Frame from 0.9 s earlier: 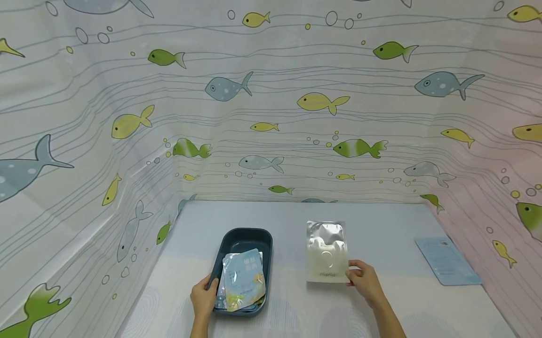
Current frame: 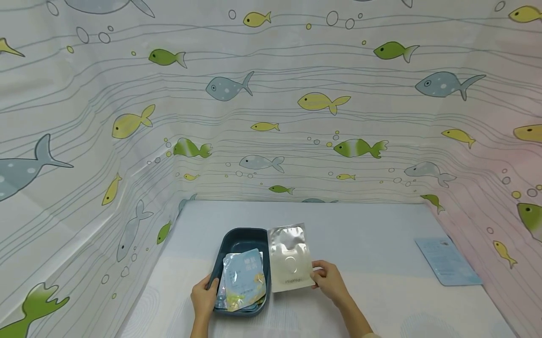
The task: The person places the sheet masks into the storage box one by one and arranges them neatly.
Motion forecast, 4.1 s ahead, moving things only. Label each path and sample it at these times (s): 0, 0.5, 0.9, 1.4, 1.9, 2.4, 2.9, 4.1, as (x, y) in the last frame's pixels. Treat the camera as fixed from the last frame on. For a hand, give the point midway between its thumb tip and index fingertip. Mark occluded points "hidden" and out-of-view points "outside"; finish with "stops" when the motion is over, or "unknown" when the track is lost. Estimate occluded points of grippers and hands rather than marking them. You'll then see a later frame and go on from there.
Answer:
cream and silver sheet mask packet: (290, 257) (268, 265) (258, 267) (250, 270) (243, 275) stops
right hand: (305, 273) (285, 278) (274, 279) (263, 279) (255, 284) (252, 290) (252, 290) (363, 255)

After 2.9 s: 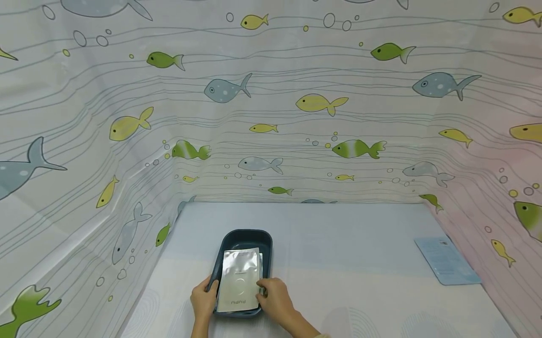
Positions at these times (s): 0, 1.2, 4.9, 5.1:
light blue sheet mask packet: (446, 261) (446, 261) (428, 256) (422, 249)
right hand: (251, 292) (362, 256) (441, 281) (434, 275)

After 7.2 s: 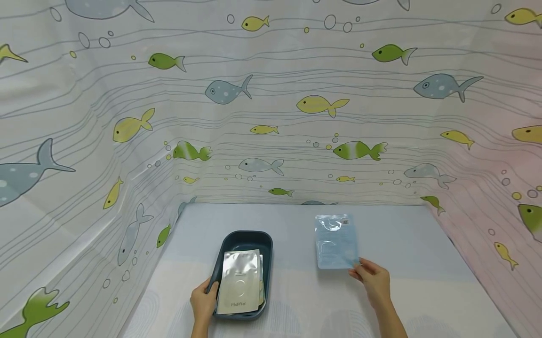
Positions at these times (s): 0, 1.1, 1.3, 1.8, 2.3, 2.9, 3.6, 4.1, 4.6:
light blue sheet mask packet: (336, 241) (289, 252) (280, 255) (258, 266) (251, 273) (243, 281) (242, 282) (241, 284) hidden
right hand: (354, 264) (307, 269) (298, 270) (275, 279) (264, 283) (255, 288) (253, 293) (253, 295) unknown

